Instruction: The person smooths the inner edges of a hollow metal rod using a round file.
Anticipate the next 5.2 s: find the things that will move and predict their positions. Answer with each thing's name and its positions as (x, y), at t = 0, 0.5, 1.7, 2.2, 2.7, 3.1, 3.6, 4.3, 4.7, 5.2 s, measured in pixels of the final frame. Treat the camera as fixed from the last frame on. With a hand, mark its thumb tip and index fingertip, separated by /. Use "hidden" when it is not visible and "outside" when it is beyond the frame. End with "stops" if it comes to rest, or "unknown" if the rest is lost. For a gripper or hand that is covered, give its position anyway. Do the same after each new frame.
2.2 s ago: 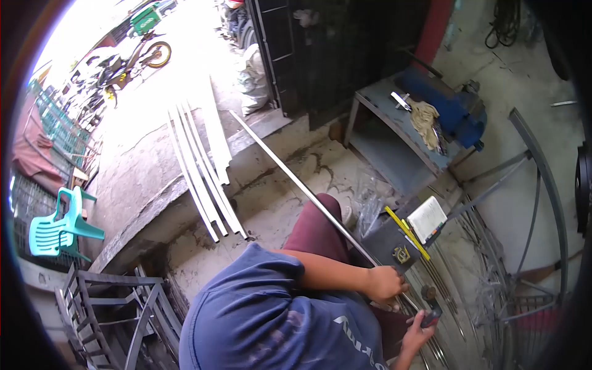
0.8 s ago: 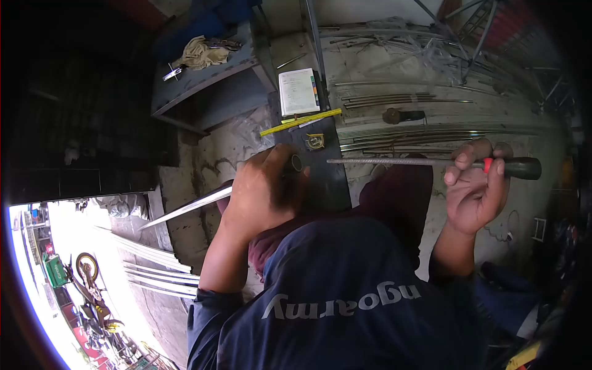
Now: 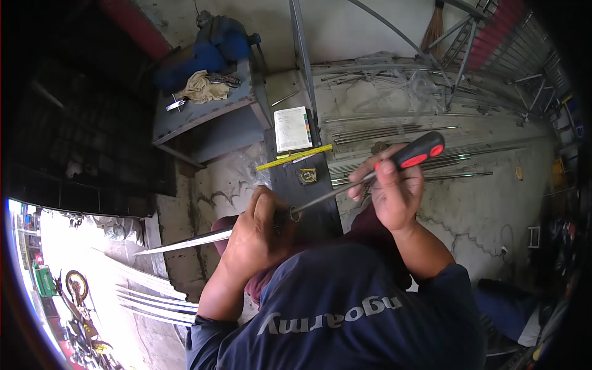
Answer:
round file with red and black handle: (375, 175) (363, 177) (380, 187) (379, 195) (374, 192) (384, 186) (371, 189) (365, 176) (401, 161) (310, 216)
hollow steel rod: (208, 240) (195, 241) (296, 238) (295, 241) (283, 226) (297, 231) (293, 213) (210, 240) (207, 244) (202, 263)
left hand: (294, 218)/(283, 210) (295, 225)/(281, 204) (297, 233)/(303, 229) (301, 225)/(304, 241) (296, 223)/(298, 214) (308, 232)/(310, 232) (310, 223)/(296, 214) (290, 201)/(280, 193) (300, 214)/(293, 191) (281, 235)/(275, 214)
right hand: (394, 160)/(387, 151) (372, 166)/(366, 157) (377, 178)/(368, 178) (377, 194)/(360, 187) (371, 190)/(358, 188) (390, 173)/(384, 176) (372, 180)/(362, 184) (377, 158)/(365, 165) (418, 139)/(405, 142) (309, 225)/(309, 217)

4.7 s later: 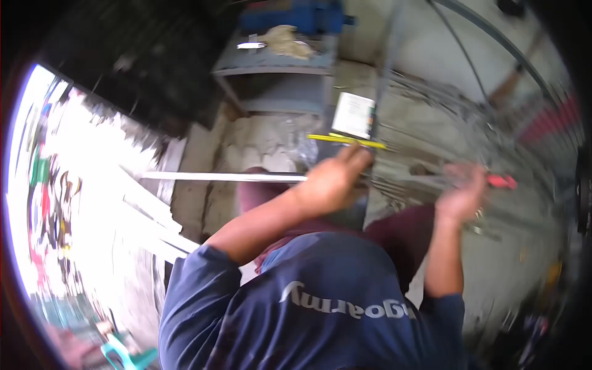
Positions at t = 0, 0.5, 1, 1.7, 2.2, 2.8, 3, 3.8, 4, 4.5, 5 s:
round file with red and black handle: (458, 179) (354, 195) (346, 227) (324, 217) (302, 229) (263, 222) (318, 190) (403, 185) (407, 186) (416, 187) (419, 197)
hollow steel rod: (254, 178) (225, 198) (220, 206) (196, 206) (192, 224) (159, 246) (161, 247) hidden hidden hidden hidden
left hand: (359, 186)/(366, 161) (325, 201)/(331, 178) (256, 205)/(241, 211) (235, 205)/(225, 212) (225, 215)/(226, 219) (193, 253)/(190, 256) (200, 258)/(189, 262) (202, 245)/(186, 252) (200, 245)/(181, 252) (186, 229)/(171, 230) (173, 209)/(168, 211)
right hand: (478, 168)/(467, 166) (350, 204)/(352, 197) (346, 238)/(353, 235) (326, 228)/(327, 218) (307, 228)/(307, 221) (264, 227)/(257, 220) (320, 196)/(316, 186) (400, 189)/(411, 188) (405, 190)/(415, 188) (411, 192)/(421, 190) (416, 200)/(426, 199)

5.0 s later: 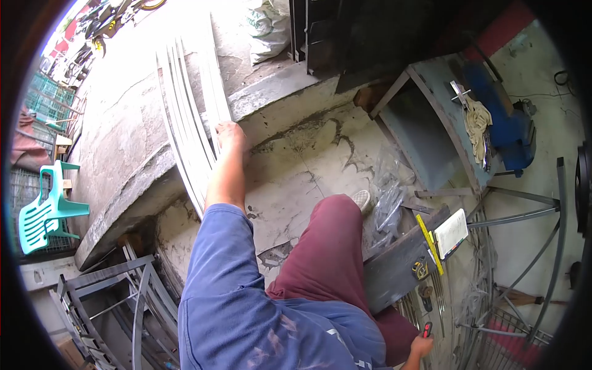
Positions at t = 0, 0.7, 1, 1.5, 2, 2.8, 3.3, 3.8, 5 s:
round file with red and black handle: (426, 332) (432, 310) (426, 270) (388, 346) (444, 325) (451, 337) (463, 337) (445, 342) (437, 342)
hollow steel rod: (220, 83) (225, 76) (213, 91) outside (392, 227) (438, 279) (456, 306) (451, 311) (437, 324)
left hand: (234, 131)/(226, 127) (245, 143)/(244, 144) (249, 172)/(242, 175) (345, 330)/(319, 343) (419, 277)/(421, 268) (427, 293)/(429, 276) (434, 318)/(439, 295) (440, 315)/(437, 301) (424, 314)/(435, 320)
right hand: (424, 333)/(428, 337) (431, 313)/(436, 313) (422, 273)/(428, 268) (370, 334)/(393, 319) (431, 325)/(447, 305) (461, 343)/(456, 340) (470, 347)/(468, 342) (453, 352)/(451, 348) (446, 344)/(447, 341)

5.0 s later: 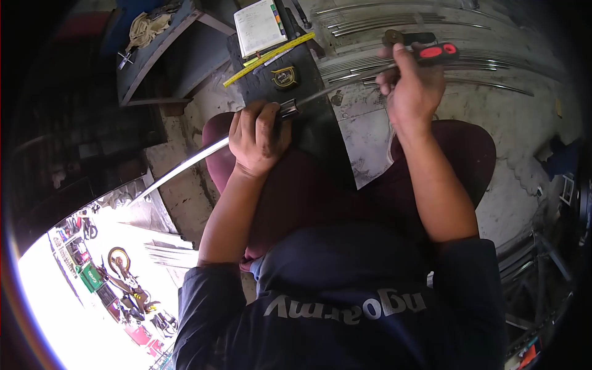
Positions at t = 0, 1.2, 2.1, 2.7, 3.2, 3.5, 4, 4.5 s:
round file with red and black handle: (384, 68) (387, 71) (385, 81) (361, 83) (363, 83) (379, 74) (389, 75) (373, 79)
hollow steel rod: (199, 157) (207, 149) (208, 155) (210, 154) (210, 152) (201, 154) (199, 151) (184, 159)
left hand: (282, 113)/(275, 103) (290, 108)/(279, 95) (295, 116)/(281, 103) (289, 116)/(281, 105) stops
right hand: (393, 47)/(399, 40) (408, 46)/(400, 53) (405, 51)/(399, 58) (367, 61)/(353, 72) (390, 59)/(379, 64) (403, 48)/(387, 55) (407, 53)/(393, 61) (376, 66)/(384, 59)

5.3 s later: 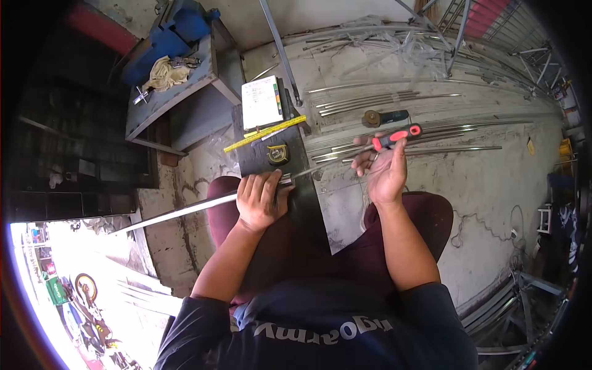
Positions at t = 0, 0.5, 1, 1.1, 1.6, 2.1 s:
round file with red and black handle: (361, 152) (371, 149) (348, 157) (362, 151) (359, 154) (362, 157)
right hand: (406, 139)/(378, 133) (393, 132)/(416, 120) (367, 141)/(395, 128) (388, 131)/(413, 126) (383, 133)/(411, 128) (382, 143)/(409, 134)

